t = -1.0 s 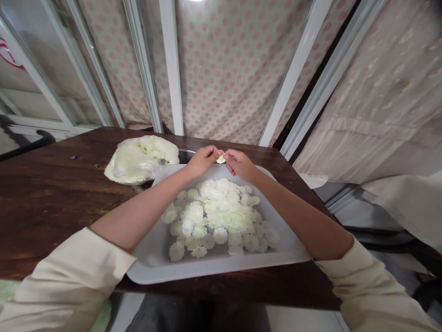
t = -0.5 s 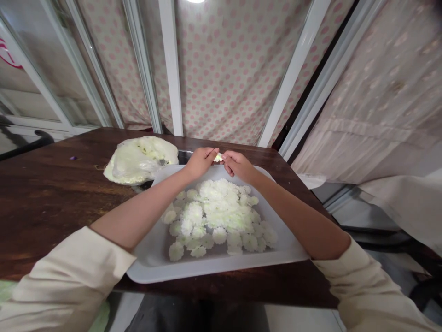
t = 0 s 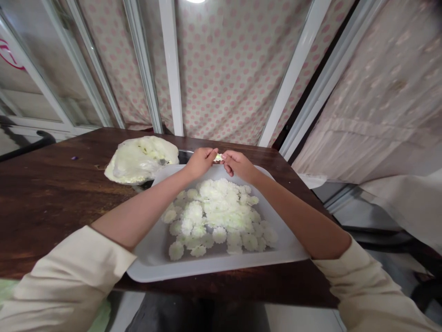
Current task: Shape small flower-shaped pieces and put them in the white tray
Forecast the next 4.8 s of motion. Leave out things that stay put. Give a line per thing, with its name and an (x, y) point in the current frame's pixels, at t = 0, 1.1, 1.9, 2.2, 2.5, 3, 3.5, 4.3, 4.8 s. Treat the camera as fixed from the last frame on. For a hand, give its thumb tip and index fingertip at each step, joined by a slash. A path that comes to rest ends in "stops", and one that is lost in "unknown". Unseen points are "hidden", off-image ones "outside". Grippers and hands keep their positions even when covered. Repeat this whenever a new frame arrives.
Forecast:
right hand: (220, 154)/(223, 164) (222, 152)/(226, 160) (217, 155)/(221, 163) (214, 160)/(221, 163) (214, 161)/(222, 163) (220, 162)/(223, 164) (216, 165)/(219, 166) (217, 156)/(224, 166) (219, 157)/(224, 163)

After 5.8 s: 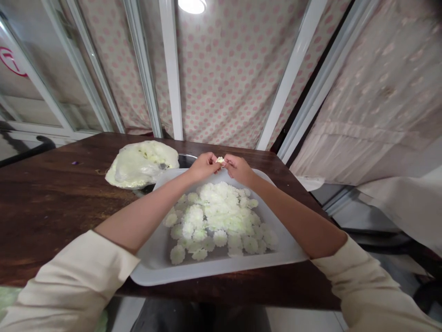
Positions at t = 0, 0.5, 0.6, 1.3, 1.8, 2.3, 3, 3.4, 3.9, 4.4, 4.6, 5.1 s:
thin white flower-shaped piece: hidden hidden hidden hidden hidden (227, 168) (221, 177) (220, 175) hidden hidden hidden hidden
left hand: (222, 164)/(217, 166) (224, 161)/(217, 164) (225, 160)/(218, 166) (226, 157)/(218, 163) (223, 159)/(219, 166) (215, 155)/(215, 160) (223, 160)/(218, 165) (218, 156)/(214, 163) (221, 162)/(216, 171) (222, 159)/(218, 167) (222, 159)/(220, 168) (213, 151)/(213, 160)
right hand: (222, 163)/(228, 168) (222, 160)/(229, 166) (222, 159)/(230, 167) (221, 157)/(224, 165) (222, 157)/(222, 166) (222, 160)/(230, 170) (214, 172)/(222, 181) (216, 181)/(225, 186) (220, 161)/(225, 170) (223, 160)/(232, 168) (222, 162)/(232, 168) (220, 166)/(225, 171)

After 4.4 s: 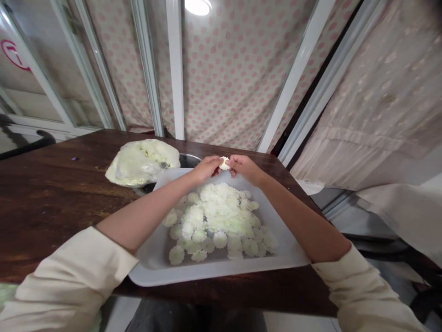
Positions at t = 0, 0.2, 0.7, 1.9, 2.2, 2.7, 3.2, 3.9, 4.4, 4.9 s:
stack of white flower-shaped pieces: (224, 163) (224, 163) (219, 155) (220, 162) (219, 160) (222, 163) (219, 163) (215, 157) (218, 165) (223, 164)
thin white flower-shaped piece: hidden hidden hidden hidden hidden hidden hidden (225, 170) (225, 176) (234, 173)
left hand: (223, 160)/(219, 168) (224, 160)/(221, 169) (215, 152)/(215, 160) (220, 158)/(214, 168) (218, 156)/(213, 167) (221, 158)/(215, 169) (226, 162)/(221, 171) (222, 159)/(217, 160) (223, 170)/(219, 167) (230, 172)/(227, 165)
right hand: (225, 161)/(233, 169) (225, 163)/(234, 169) (222, 167)/(226, 172) (223, 165)/(229, 173) (220, 169)/(228, 182) (222, 166)/(226, 171) (223, 165)/(228, 170) (224, 166)/(232, 167) (222, 172)/(227, 167) (224, 164)/(228, 162)

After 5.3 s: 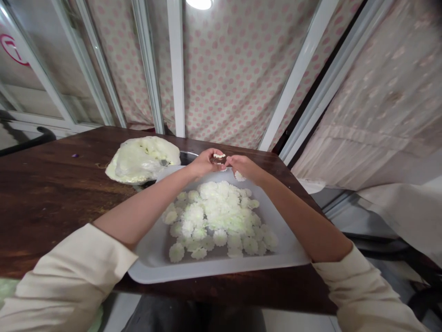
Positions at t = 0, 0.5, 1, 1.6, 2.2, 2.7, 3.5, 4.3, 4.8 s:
left hand: (228, 170)/(223, 157) (230, 172)/(225, 159) (222, 158)/(217, 151) (228, 162)/(219, 165) (228, 160)/(224, 165) (221, 161)/(218, 165) (224, 162)/(219, 165) (221, 155)/(219, 159) (222, 155)/(219, 160)
right hand: (225, 157)/(228, 167) (222, 164)/(227, 170) (222, 163)/(231, 174) (223, 162)/(230, 171) (227, 159)/(236, 167) (225, 159)/(233, 169) (223, 169)/(225, 173) (222, 169)/(227, 171) (221, 166)/(228, 176)

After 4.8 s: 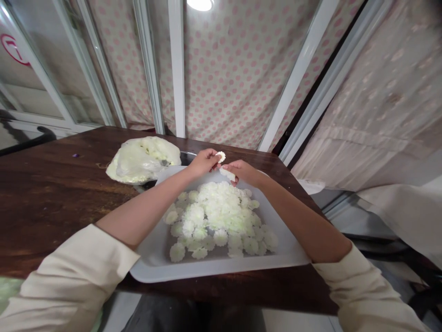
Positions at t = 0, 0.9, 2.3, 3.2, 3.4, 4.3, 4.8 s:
stack of white flower-shaped pieces: (221, 157) (223, 163) (226, 166) (222, 165) (217, 159) (216, 159) (224, 164)
thin white flower-shaped piece: hidden hidden hidden (229, 167) (225, 169) (225, 175) (226, 179)
left hand: (222, 156)/(219, 160) (224, 162)/(221, 165) (228, 164)/(222, 168) (222, 166)/(219, 174) (217, 161)/(217, 168) (218, 161)/(217, 168) (225, 164)/(220, 173)
right hand: (221, 166)/(228, 177) (220, 165)/(227, 177) (226, 166)/(229, 173) (224, 169)/(228, 173) (224, 166)/(229, 174) (219, 179)/(223, 181) (219, 178)/(224, 182)

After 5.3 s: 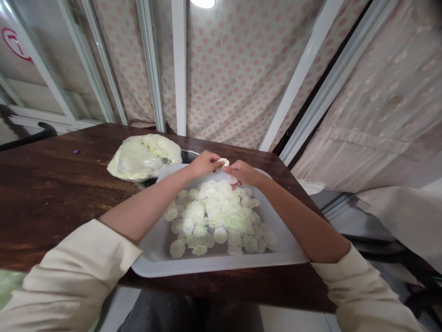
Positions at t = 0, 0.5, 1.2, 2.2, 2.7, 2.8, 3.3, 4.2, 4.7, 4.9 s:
stack of white flower-shaped pieces: (224, 163) (223, 164) (235, 154) (230, 156) (231, 156) (230, 156) (231, 157) (230, 162) (229, 166) (227, 166)
thin white flower-shaped piece: hidden hidden (221, 162) (224, 170) (223, 170) (221, 171) (224, 188) hidden hidden hidden
left hand: (225, 163)/(219, 171) (226, 167)/(218, 171) (228, 164)/(222, 170) (230, 178)/(216, 176) (231, 163)/(214, 174) (230, 168)/(217, 175) (226, 193)/(219, 196) (232, 158)/(228, 168) (232, 169)/(220, 171) (232, 172)/(220, 176)
right hand: (220, 169)/(232, 185) (222, 167)/(228, 169) (234, 154)/(237, 161) (232, 155)/(235, 163) (231, 154)/(235, 163) (231, 154)/(236, 163) (232, 155)/(236, 163) (230, 158)/(237, 166) (228, 166)/(230, 171) (228, 167)/(232, 172)

